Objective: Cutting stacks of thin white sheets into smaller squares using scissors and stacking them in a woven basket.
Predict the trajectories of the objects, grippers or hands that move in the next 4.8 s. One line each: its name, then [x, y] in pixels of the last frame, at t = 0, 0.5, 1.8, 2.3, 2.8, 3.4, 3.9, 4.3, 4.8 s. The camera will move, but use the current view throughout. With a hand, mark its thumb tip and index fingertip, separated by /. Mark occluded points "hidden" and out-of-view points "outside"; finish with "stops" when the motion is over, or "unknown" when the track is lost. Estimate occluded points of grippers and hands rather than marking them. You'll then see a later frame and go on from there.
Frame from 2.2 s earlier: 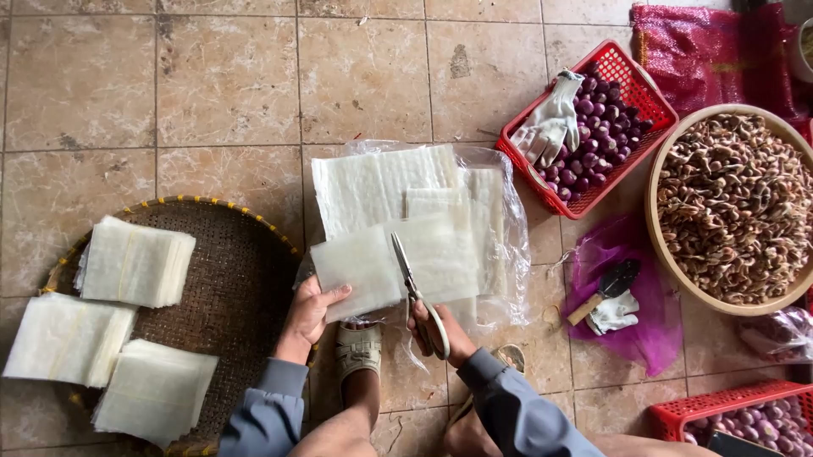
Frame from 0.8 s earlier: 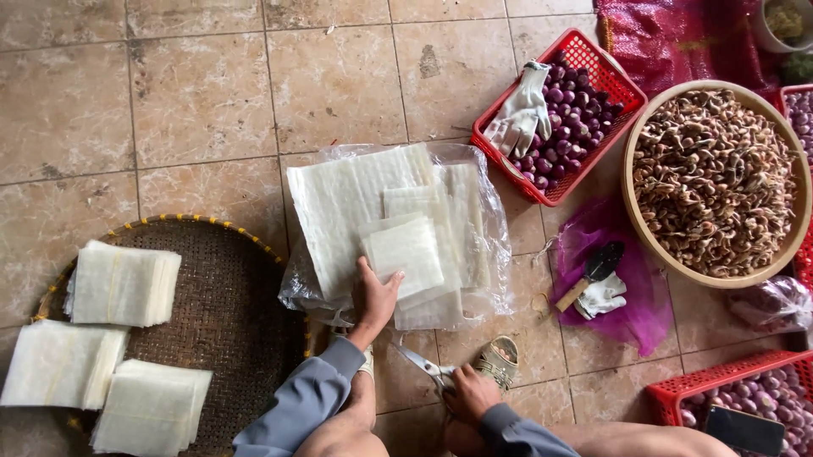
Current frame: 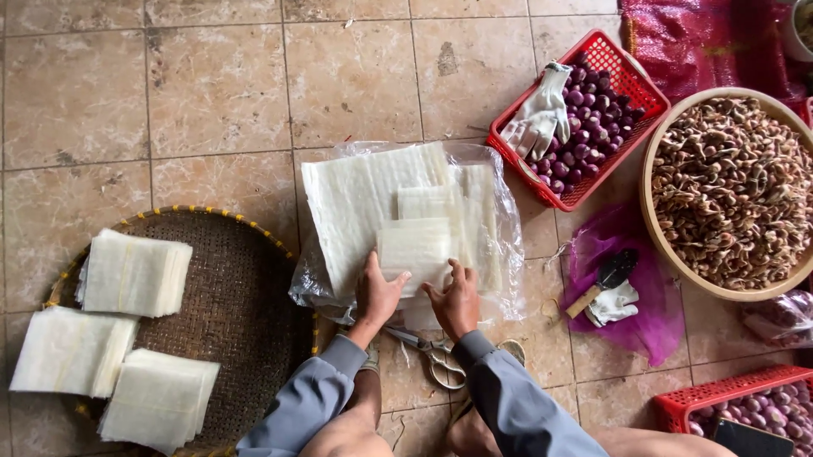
small stack of white sheets: [414, 253] [415, 255] [399, 269] [408, 278] [399, 281] [274, 301] [243, 301] stops
narrow stack of white sheets: [428, 206] [428, 206] [428, 206] [428, 206] [428, 206] [428, 206] [428, 206] [428, 206] [423, 265]
left hand: [411, 276]/[378, 253] [403, 283]/[391, 261] [378, 273]/[351, 240] [371, 287]/[373, 268] [360, 306]/[365, 292] [260, 314]/[249, 315] [237, 314]/[227, 325] [355, 308]/[351, 302] [391, 310]/[385, 289]
right hand: [424, 289]/[451, 263] [418, 284]/[460, 244] [410, 268]/[410, 251] [407, 271]/[414, 260] [387, 288]/[391, 268] [347, 302]/[352, 279] [472, 260]/[483, 258] [446, 285]/[471, 274] [437, 296]/[455, 289]

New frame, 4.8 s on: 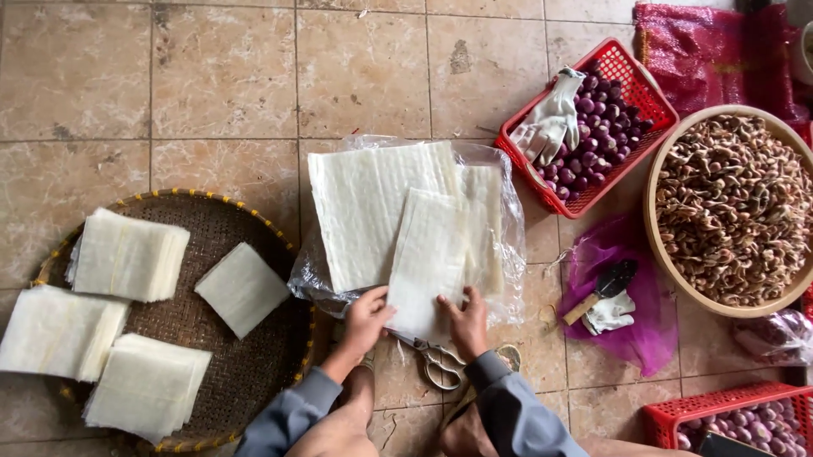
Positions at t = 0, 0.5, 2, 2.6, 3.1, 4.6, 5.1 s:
metal scissors: [432, 359] [432, 359] [428, 347] [429, 336] [407, 314] [406, 303] [397, 287]
narrow stack of white sheets: [429, 265] [377, 273] [346, 267] [346, 254] [351, 253] [381, 257] [370, 260]
left hand: [393, 308]/[387, 286] [357, 307]/[359, 302] [327, 285]/[323, 278] [328, 273]/[324, 266] [334, 275]/[330, 266] [351, 283]/[348, 277] [355, 281]/[343, 272]
right hand: [440, 295]/[457, 288] [388, 314]/[387, 317] [449, 362]/[448, 342] [428, 359]/[421, 352] [402, 335]/[403, 334] [403, 322]/[403, 331] [389, 292]/[398, 318]

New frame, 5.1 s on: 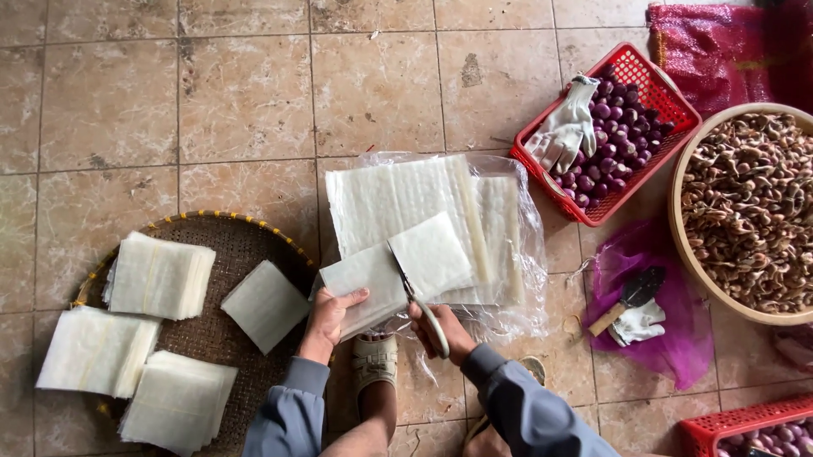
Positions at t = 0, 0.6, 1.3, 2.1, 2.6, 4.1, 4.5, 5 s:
metal scissors: [414, 300] [449, 363] stops
narrow stack of white sheets: [387, 273] [367, 278] [434, 260] [428, 262] [429, 268] [255, 310] stops
wide stack of white sheets: [398, 203] [398, 203] [398, 203] [398, 203] [398, 203] [393, 236] [396, 235] [406, 234]
left hand: [372, 294]/[361, 285] [363, 285]/[352, 273] [436, 267]/[404, 251] [420, 264]/[387, 253] [411, 272]/[401, 262] [383, 272]/[342, 245] [370, 278]/[356, 246] [382, 283]/[375, 252]
right hand: [407, 304]/[416, 331] [435, 378]/[451, 379] [453, 269]/[468, 252] [441, 272]/[461, 247] [437, 274]/[458, 246] [445, 268]/[474, 235] stops

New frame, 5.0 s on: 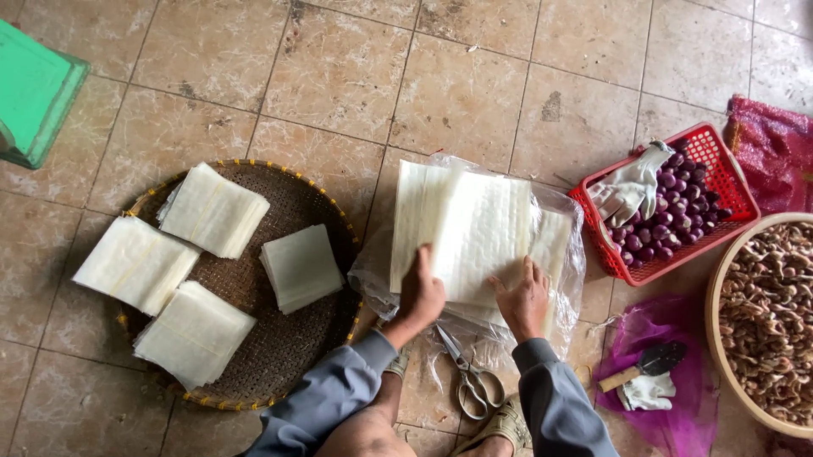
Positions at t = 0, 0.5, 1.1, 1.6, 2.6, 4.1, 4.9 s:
wide stack of white sheets: [480, 236] [470, 235] [462, 239] [463, 241] [457, 243] [450, 244] [457, 245]
left hand: [433, 277]/[436, 246] [424, 262]/[420, 240] [422, 266]/[416, 241] [430, 266]/[415, 249] [419, 270]/[406, 251] [398, 259]/[396, 254] [416, 269]/[411, 258]
right hand: [490, 283]/[527, 258] [489, 283]/[527, 259] [492, 285]/[528, 258] [496, 282]/[528, 260] [482, 313]/[473, 320] [480, 295]/[485, 298] [481, 338]/[485, 340]

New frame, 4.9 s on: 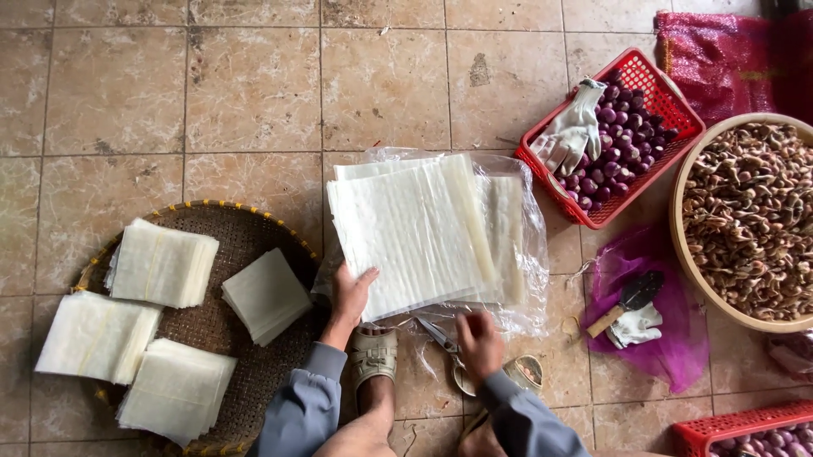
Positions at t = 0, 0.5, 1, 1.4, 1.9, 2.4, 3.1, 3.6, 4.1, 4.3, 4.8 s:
metal scissors: [450, 350] [458, 354] [468, 376] [447, 338] [451, 335] [451, 333] [452, 330] [449, 316] [445, 309] [439, 290] [432, 288]
wide stack of white sheets: [412, 237] [416, 236] [408, 225] [414, 230] [412, 225] [415, 229] [425, 242] [425, 249] [423, 253] stops
right hand: [458, 321]/[463, 322] [476, 384]/[474, 356] [473, 405]/[466, 378] [442, 358]/[434, 356] [444, 355]/[438, 352] [438, 347]/[445, 361] [439, 339]/[441, 360] [435, 318]/[433, 339] [441, 308]/[428, 344] [435, 285]/[433, 328] [428, 293]/[434, 323]

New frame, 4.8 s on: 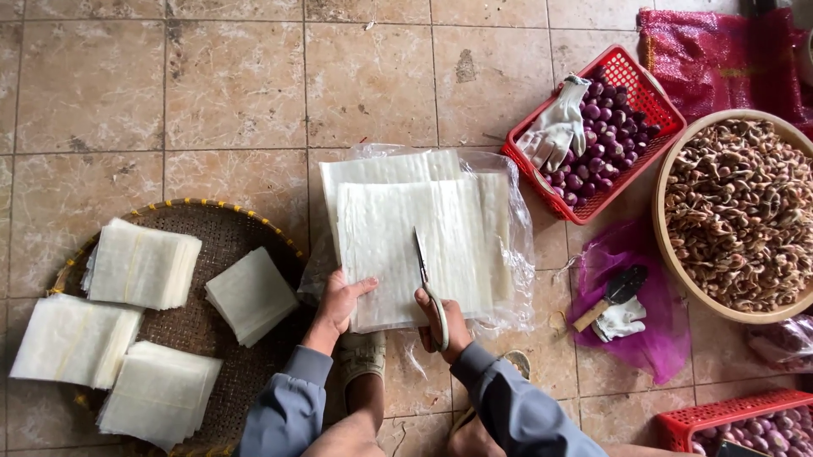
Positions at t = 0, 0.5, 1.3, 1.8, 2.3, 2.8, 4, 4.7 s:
metal scissors: [426, 284] [424, 267] [424, 233] [438, 229] [448, 258] [465, 337] [432, 320] [422, 310]
wide stack of white sheets: [413, 254] [406, 258] [384, 260] [391, 265] [392, 254] [382, 244] [402, 255] [398, 267]
left hand: [378, 280]/[371, 269] [378, 282]/[372, 270] [379, 282]/[373, 270] [383, 287]/[378, 273] [366, 295]/[362, 283] [344, 280]/[338, 267] [361, 287]/[360, 279] [363, 293]/[359, 280]
right hand: [421, 290]/[427, 320] [421, 273]/[427, 305] [421, 223]/[421, 262] [408, 263]/[415, 268] [413, 265]/[416, 272] [462, 365]/[455, 352] [422, 342]/[434, 353] [414, 326]/[429, 344]

